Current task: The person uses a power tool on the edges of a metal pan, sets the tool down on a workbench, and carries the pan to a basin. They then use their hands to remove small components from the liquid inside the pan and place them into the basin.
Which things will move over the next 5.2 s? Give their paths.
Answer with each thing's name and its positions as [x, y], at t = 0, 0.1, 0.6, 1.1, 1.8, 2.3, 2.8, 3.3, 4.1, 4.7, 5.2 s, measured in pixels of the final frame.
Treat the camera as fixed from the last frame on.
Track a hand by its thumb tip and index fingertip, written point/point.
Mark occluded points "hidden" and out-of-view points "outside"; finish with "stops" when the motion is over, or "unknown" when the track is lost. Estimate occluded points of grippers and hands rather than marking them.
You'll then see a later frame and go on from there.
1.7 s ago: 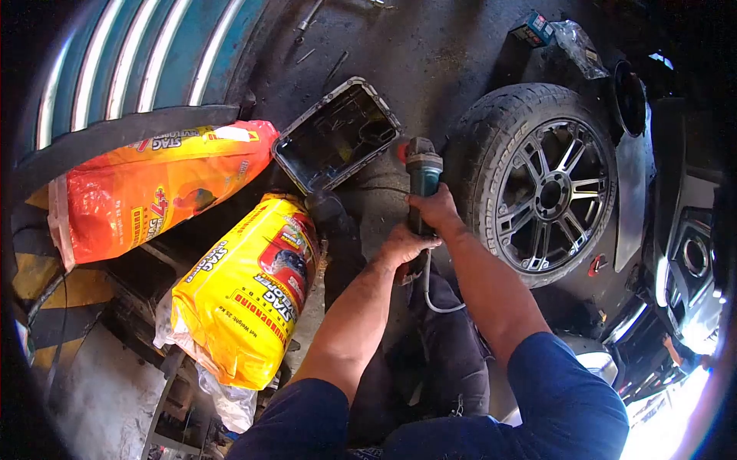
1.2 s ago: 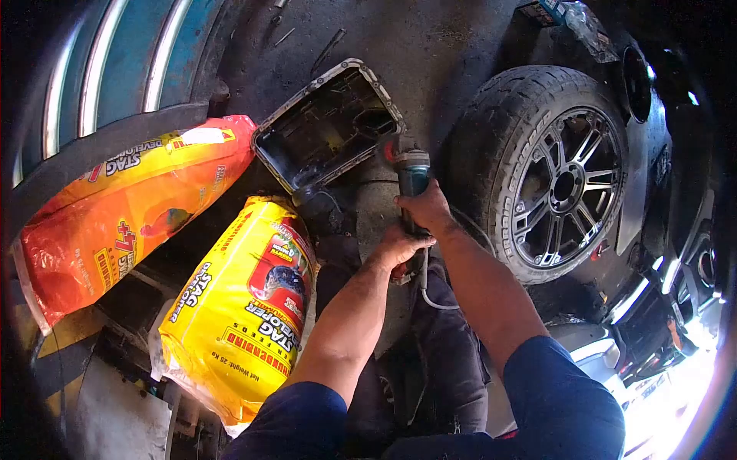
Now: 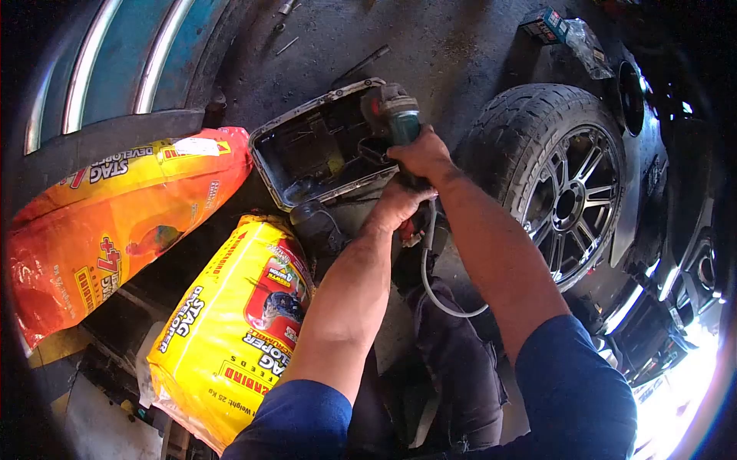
teal angle grinder with wire brush: [403, 127] [402, 129] [416, 134] [419, 142] [421, 148] [428, 175] [426, 207] [414, 144] [412, 158] [405, 113] [402, 112]
red rag: [409, 231] [409, 235] [405, 239] [402, 246] [394, 248] [397, 272] [390, 298] [397, 247] [411, 259] [403, 217] [403, 217]
left hand: [440, 193]/[431, 175] [443, 193]/[432, 176] [442, 203]/[433, 191] [441, 211]/[431, 197] [438, 216]/[422, 202] [441, 244]/[426, 237] [433, 273]/[416, 262] [436, 216]/[423, 196] [443, 226]/[433, 204] [438, 181]/[428, 159] [432, 176]/[422, 154]
right hand: [391, 155]/[423, 134] [392, 157]/[425, 135] [398, 157]/[431, 142] [400, 165]/[434, 153] [400, 166]/[430, 159] [408, 195]/[433, 187] [409, 226]/[433, 219] [397, 168]/[430, 158] [402, 185]/[431, 167] [391, 140]/[424, 125] [388, 138]/[422, 121]

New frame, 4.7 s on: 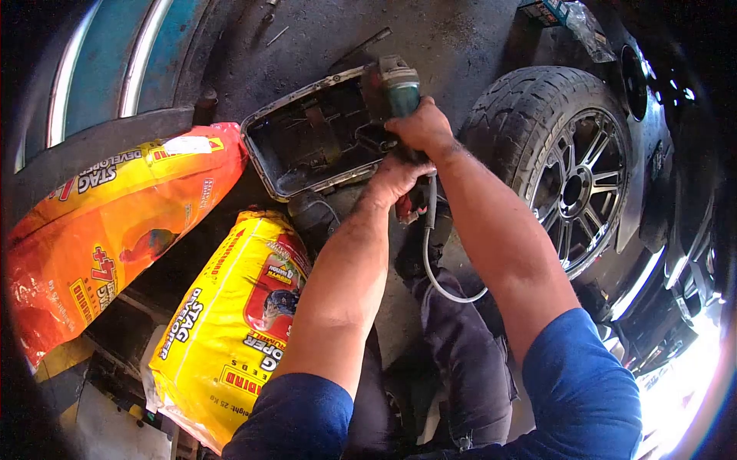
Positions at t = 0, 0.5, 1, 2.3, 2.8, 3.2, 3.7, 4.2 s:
teal angle grinder with wire brush: [403, 98] [400, 97] [396, 93] [354, 109] [356, 112] [377, 112] [393, 113] [360, 116]
red rag: [405, 208] [406, 208] [403, 203] [390, 213] [377, 218] [376, 220] [383, 223] [368, 222]
left hand: [441, 168]/[429, 145] [435, 163]/[423, 140] [432, 158]/[419, 133] [404, 167]/[392, 147] [402, 178]/[385, 153] [409, 183]/[396, 156] [420, 185]/[401, 158] [398, 180]/[381, 158]
right hand: [390, 127]/[424, 110] [387, 125]/[421, 106] [382, 121]/[418, 101] [351, 142]/[380, 112] [348, 147]/[379, 120] [363, 142]/[392, 117] [376, 142]/[408, 123] [347, 149]/[381, 124]

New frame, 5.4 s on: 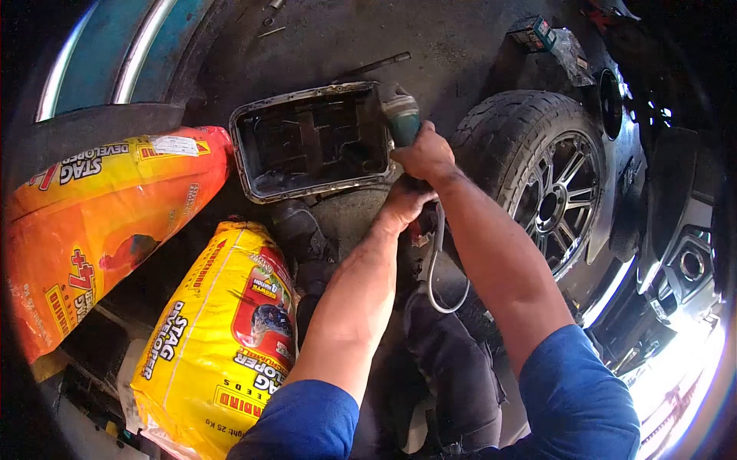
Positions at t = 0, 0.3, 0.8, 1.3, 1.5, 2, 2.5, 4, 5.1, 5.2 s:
teal angle grinder with wire brush: [404, 125] [406, 127] [355, 121] [358, 117] [379, 114] [392, 110] [372, 118] [411, 165] [418, 158] [419, 181]
red rag: [417, 233] [415, 237] [379, 229] [381, 230] [389, 227] [389, 223] [386, 229] [411, 271] [403, 264] [401, 283]
left hand: [442, 191]/[434, 169] [443, 194]/[432, 171] [400, 186]/[383, 159] [404, 181]/[388, 159] [423, 179]/[405, 151] [424, 178]/[412, 155] [415, 181]/[399, 158] [441, 233]/[427, 205] [440, 225]/[430, 208] [437, 249]/[427, 232]
right hand: [397, 155]/[426, 135] [399, 157]/[428, 137] [351, 152]/[378, 130] [349, 149]/[380, 128] [369, 144]/[400, 124] [377, 137]/[410, 123] [364, 148]/[394, 127] [403, 193]/[427, 179] [405, 181]/[432, 173] [406, 204]/[431, 195]

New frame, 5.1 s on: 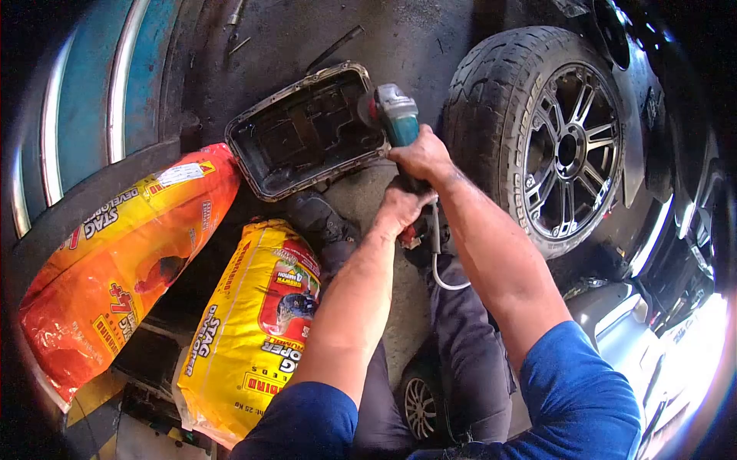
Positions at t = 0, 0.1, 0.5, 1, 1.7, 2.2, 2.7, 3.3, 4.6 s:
teal angle grinder with wire brush: [402, 127] [410, 149] [402, 192] [401, 187] [414, 207] [417, 188] [404, 190] [410, 139] [417, 179]
red rag: [409, 236] [411, 255] [417, 286] [419, 281] [422, 297] [418, 282] [414, 284] [412, 243] [407, 278]
left hand: [438, 190]/[428, 174] [441, 215]/[431, 199] [440, 247]/[428, 228] [442, 243]/[429, 222] [445, 262]/[427, 239] [445, 247]/[429, 227] [437, 247]/[420, 228] [443, 204]/[430, 186] [436, 242]/[425, 234]
right hand: [393, 153]/[423, 138] [399, 176]/[428, 160] [399, 221]/[420, 196] [399, 217]/[421, 192] [411, 236]/[431, 214] [408, 216]/[431, 194] [398, 219]/[420, 194] [400, 166]/[425, 149] [404, 203]/[424, 187]

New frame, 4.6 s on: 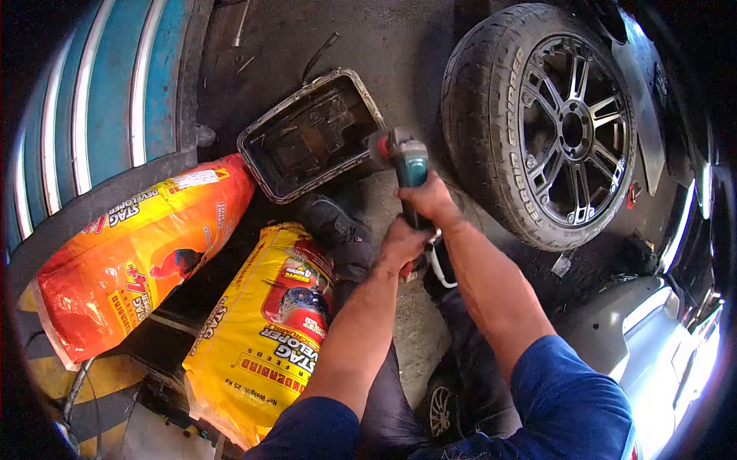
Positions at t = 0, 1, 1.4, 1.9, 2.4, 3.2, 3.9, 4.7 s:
teal angle grinder with wire brush: [411, 169] [387, 198] [412, 167] [453, 134] [482, 149] [438, 165] [384, 169] [374, 161]
black metal oil pan: [312, 135] [312, 135] [312, 135] [310, 135] [319, 138] [279, 129] stops
red rag: [408, 269] [405, 288] [415, 265] [343, 152] [367, 103] [389, 185] [405, 259] [397, 251]
left hand: [434, 230]/[425, 224] [426, 250]/[406, 233] [445, 227]/[427, 208] [326, 81]/[310, 88] [363, 49]/[352, 64] [339, 160]/[326, 155] [426, 218]/[407, 206] [417, 205]/[401, 199]
right hand: [398, 192]/[422, 177] [383, 225]/[406, 202] [405, 193]/[427, 175] [442, 162]/[466, 139] [474, 172]/[491, 151] [435, 190]/[450, 163] [382, 195]/[398, 172] [371, 186]/[388, 166]

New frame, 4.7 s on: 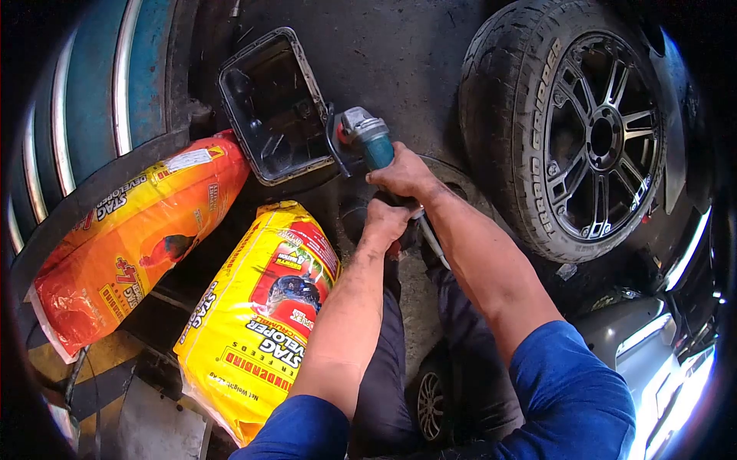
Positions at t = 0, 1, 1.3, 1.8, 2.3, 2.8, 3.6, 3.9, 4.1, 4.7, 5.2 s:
teal angle grinder with wire brush: [377, 148] [372, 162] [372, 155] [387, 172] [369, 173] [412, 214] [540, 420] hidden hidden hidden hidden
red rag: [394, 250] [391, 262] [389, 255] [402, 273] [390, 273] hidden hidden hidden hidden hidden hidden
left hand: [420, 202]/[404, 191] [415, 218]/[397, 203] [414, 211]/[402, 201] [429, 229]/[416, 222] [414, 228]/[398, 216] [447, 293]/[426, 272] [503, 458]/[491, 449] outside outside unknown
right hand: [370, 178]/[392, 154] [367, 192]/[386, 165] [368, 185]/[387, 162] [380, 202]/[402, 177] [364, 204]/[384, 179] [406, 244]/[426, 213] [495, 457]/[537, 391] outside unknown

